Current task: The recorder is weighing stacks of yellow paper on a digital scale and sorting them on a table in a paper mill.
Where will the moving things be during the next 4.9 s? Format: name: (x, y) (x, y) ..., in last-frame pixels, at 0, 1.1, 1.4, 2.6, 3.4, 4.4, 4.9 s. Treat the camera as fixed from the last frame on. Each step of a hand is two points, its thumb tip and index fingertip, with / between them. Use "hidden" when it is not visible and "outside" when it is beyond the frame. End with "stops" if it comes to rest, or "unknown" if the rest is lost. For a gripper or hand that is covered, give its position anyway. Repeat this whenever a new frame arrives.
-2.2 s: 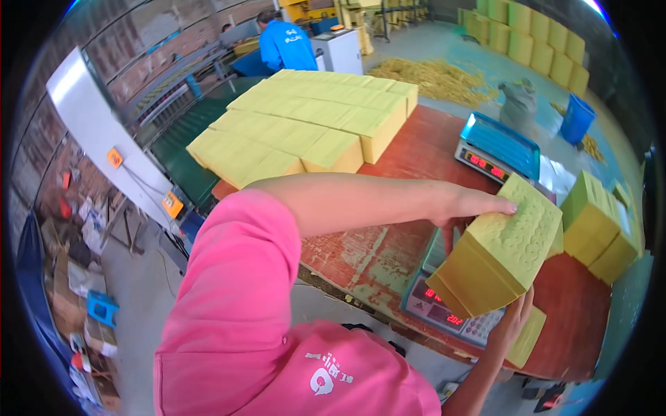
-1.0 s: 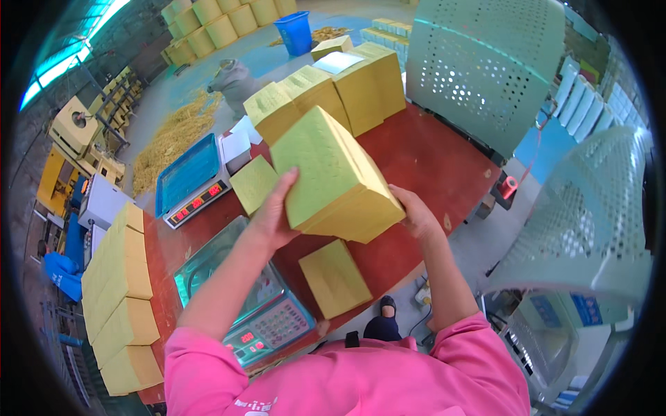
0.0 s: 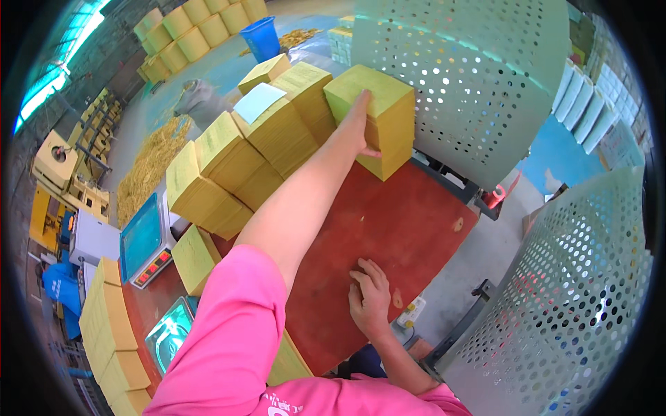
tall yellow paper stack: (375, 120) (358, 130) stops
yellow paper stack: hidden (131, 369) (132, 367) outside (153, 377) (154, 360) (154, 360)
left hand: (371, 90)/(368, 111) (119, 362)/(112, 361) (132, 362)/(119, 356) outside (162, 395)/(171, 382) (152, 410)/(139, 407) (151, 411)/(139, 408)
right hand: (357, 286)/(355, 275) outside outside outside (173, 391)/(144, 375) (135, 377)/(134, 367) (132, 382)/(132, 370)

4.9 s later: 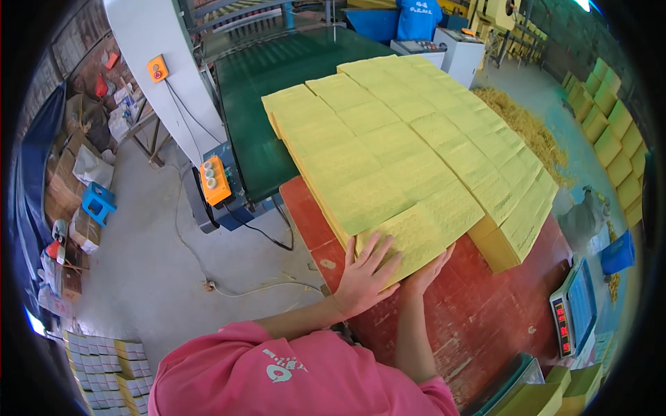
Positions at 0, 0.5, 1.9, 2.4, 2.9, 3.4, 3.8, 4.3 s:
long rows of yellow paper stacks: (369, 172) (369, 172) (360, 159) stops
left hand: (396, 286)/(398, 257) (384, 280)/(386, 252) (446, 321)/(468, 297) (534, 392)/(535, 374) (532, 390)/(525, 388) (494, 224)/(487, 205) (515, 246)/(513, 216) (524, 250)/(522, 221)
right hand: (444, 249)/(453, 238) (435, 245)/(442, 235) (403, 338)/(406, 325) outside outside (417, 389)/(423, 383) (420, 388)/(426, 381) (422, 386)/(427, 380)

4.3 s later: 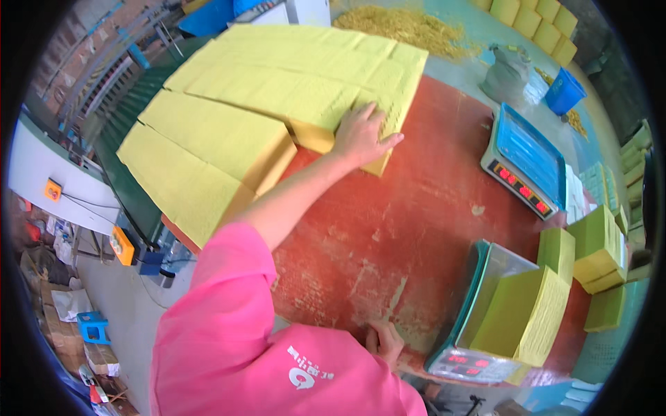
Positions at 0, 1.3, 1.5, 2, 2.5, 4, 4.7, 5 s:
yellow paper stack: (317, 114) (333, 122) (336, 122) (335, 130) (337, 181) (325, 320) (316, 326) (308, 323)
yellow paper stack: (369, 135) (408, 161) stops
left hand: (398, 138)/(380, 111) (343, 105)/(339, 92) (352, 105)/(348, 95) (348, 106)/(346, 98) (353, 157)/(350, 143) (276, 320)/(257, 293) (281, 326)/(306, 316) (283, 326)/(298, 312)
right hand: (374, 331)/(372, 323) (374, 330)/(372, 325) (374, 330)/(374, 324) (376, 329)/(373, 323) (377, 329)/(375, 325) (358, 334)/(367, 310) (336, 330)/(344, 300) (342, 328)/(353, 300)

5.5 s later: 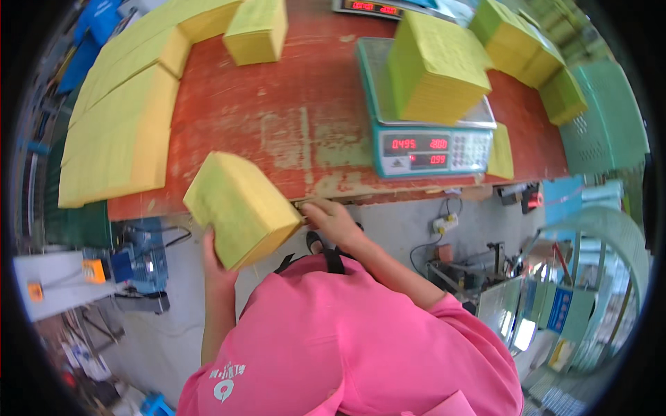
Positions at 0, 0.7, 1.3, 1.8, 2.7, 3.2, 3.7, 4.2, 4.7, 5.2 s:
yellow paper stack: (242, 210) (417, 16) (442, 22) (432, 20) (443, 5) (454, 23) stops
left hand: (235, 243)/(219, 220) outside outside outside/(374, 8) outside outside (241, 56)/(238, 61) outside (478, 16)/outside (468, 8)/outside
right hand: (305, 206)/(302, 210) (499, 39)/(464, 41) (482, 39)/(466, 43) (488, 49)/(470, 41) outside (518, 19)/(483, 3) (540, 151)/(525, 136) (529, 159)/(515, 145) (514, 173)/(501, 164) (506, 169)/(497, 160)

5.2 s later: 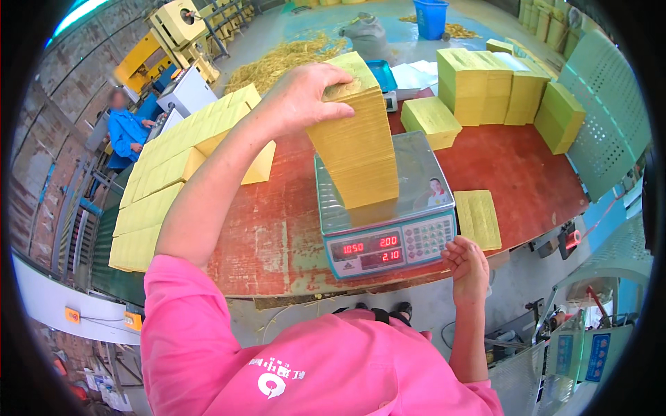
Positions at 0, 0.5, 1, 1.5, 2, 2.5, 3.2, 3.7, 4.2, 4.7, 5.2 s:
yellow paper stack: (364, 181) (364, 181) (364, 181) (364, 181) (364, 181) (364, 181) (364, 181) (364, 181) (364, 181) (361, 184) (376, 200)
yellow paper stack: (349, 116) (349, 116) (349, 116) (349, 116) (349, 116) (349, 116) (349, 116) (349, 116) (349, 116) (359, 118) (367, 142)
thin bundle of yellow sheets: hidden hidden (338, 71) (338, 78) (503, 194) (470, 216) (484, 222) (487, 223) (488, 223) (494, 229) (494, 229)
flat pile of yellow sheets: (477, 219) (477, 219) (477, 219) (477, 219) (477, 219) (479, 223) (490, 228) stops
left hand: (348, 111)/(347, 78) (343, 108)/(346, 80) (328, 84)/(329, 71) (330, 92)/(337, 66) (454, 266)/(454, 245) (473, 231)/(453, 205) (474, 247)/(468, 220) (482, 254)/(471, 226) (420, 250)/(422, 237) (325, 89)/(334, 101) (336, 113)/(348, 128)
right hand: (471, 246)/(458, 238) (468, 242)/(457, 233) (463, 166)/(441, 162) (350, 45)/(351, 49) (526, 209)/(519, 194) (491, 228)/(486, 217) (506, 233)/(504, 224) (510, 235)/(509, 227) (512, 234)/(514, 222) (391, 114)/(381, 115) (426, 224)/(414, 222)

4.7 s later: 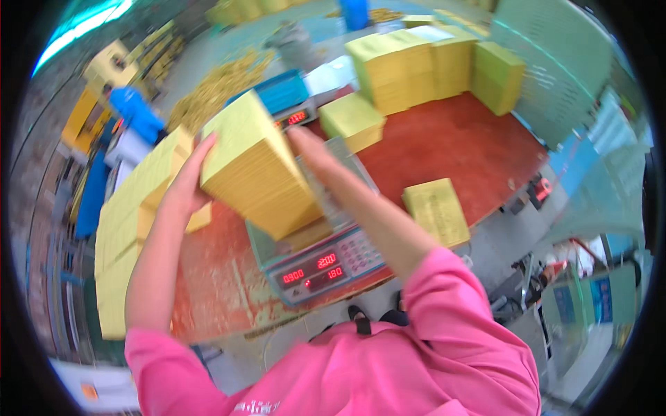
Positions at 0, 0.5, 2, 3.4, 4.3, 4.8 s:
yellow paper stack: (283, 208) (298, 223) (482, 100) (473, 95) stops
yellow paper stack: (247, 154) (257, 181) (482, 68) stops
yellow paper stack: (198, 216) (198, 216) (198, 216) (191, 233) (249, 309) (228, 303)
left hand: (211, 134)/(229, 139) (223, 157)/(245, 164) (471, 62)/(475, 72) (199, 231)/(202, 226) (256, 316)/(226, 295) (193, 327)/(205, 301)
right hand: (291, 131)/(285, 133) (353, 234)/(342, 233) (480, 123)/(480, 119) (256, 340)/(253, 337) (291, 331)/(281, 327) (260, 341)/(249, 305)

